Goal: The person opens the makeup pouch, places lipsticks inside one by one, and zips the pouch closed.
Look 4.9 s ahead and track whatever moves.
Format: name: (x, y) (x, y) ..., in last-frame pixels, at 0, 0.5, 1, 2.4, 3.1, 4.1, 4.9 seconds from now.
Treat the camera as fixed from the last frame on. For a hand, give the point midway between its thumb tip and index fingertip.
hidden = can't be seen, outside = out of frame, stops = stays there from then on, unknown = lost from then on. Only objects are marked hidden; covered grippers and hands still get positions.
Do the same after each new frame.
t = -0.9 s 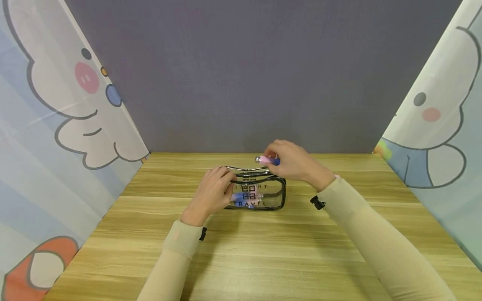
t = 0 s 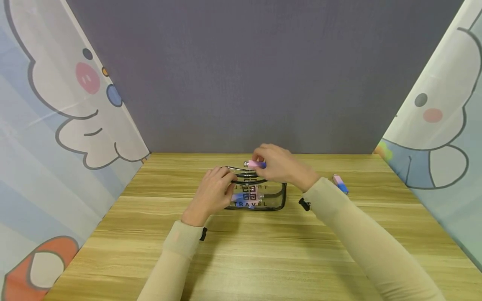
pink and blue lipstick: (255, 165) (251, 170) (251, 173) hidden hidden hidden hidden
right hand: (254, 168) (251, 174) (250, 177) (269, 172) (292, 169) (322, 175) (334, 177)

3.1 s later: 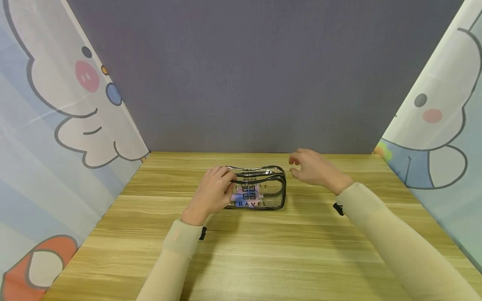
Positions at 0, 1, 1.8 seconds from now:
right hand: (292, 169) (322, 174) (334, 176)

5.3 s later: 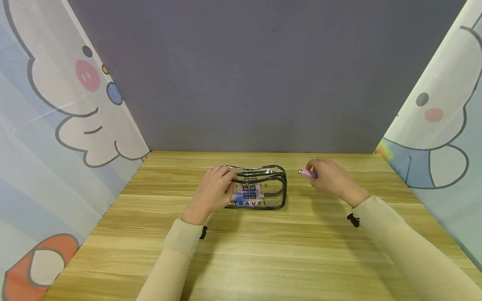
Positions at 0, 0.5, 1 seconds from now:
pink and blue lipstick: (309, 174) (302, 170) (298, 167)
right hand: (311, 177) (305, 173) (300, 170)

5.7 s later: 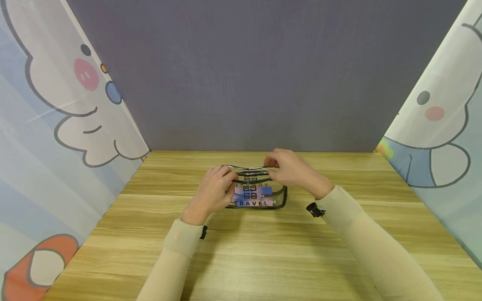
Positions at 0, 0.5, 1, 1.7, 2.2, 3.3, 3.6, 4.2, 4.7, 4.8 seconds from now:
right hand: (267, 170) (274, 170) (284, 173) (292, 183) (291, 188) (290, 196) stops

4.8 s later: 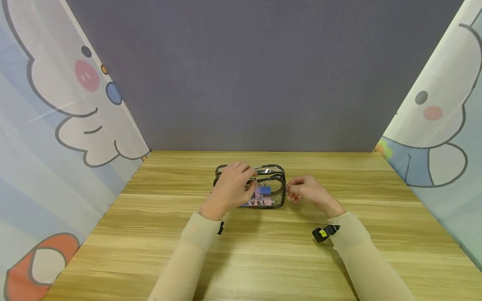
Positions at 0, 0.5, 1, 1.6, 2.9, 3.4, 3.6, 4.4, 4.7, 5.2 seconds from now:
left hand: (256, 181) (270, 182) stops
right hand: (289, 192) (289, 192) (289, 191) (289, 189) (290, 183) (290, 180) (289, 179) (286, 176) (285, 175) (280, 175)

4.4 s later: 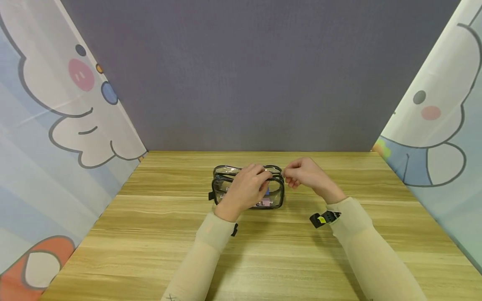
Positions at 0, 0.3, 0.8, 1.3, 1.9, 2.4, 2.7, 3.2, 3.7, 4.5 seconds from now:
left hand: (270, 182) (270, 182) (271, 182) (266, 184) (263, 184) (263, 184) (263, 183) (263, 183) (264, 184) (258, 186)
right hand: (284, 177) (283, 176) (278, 176) (280, 175) (280, 175) (278, 175) (277, 176) (277, 177) (273, 174) (270, 173)

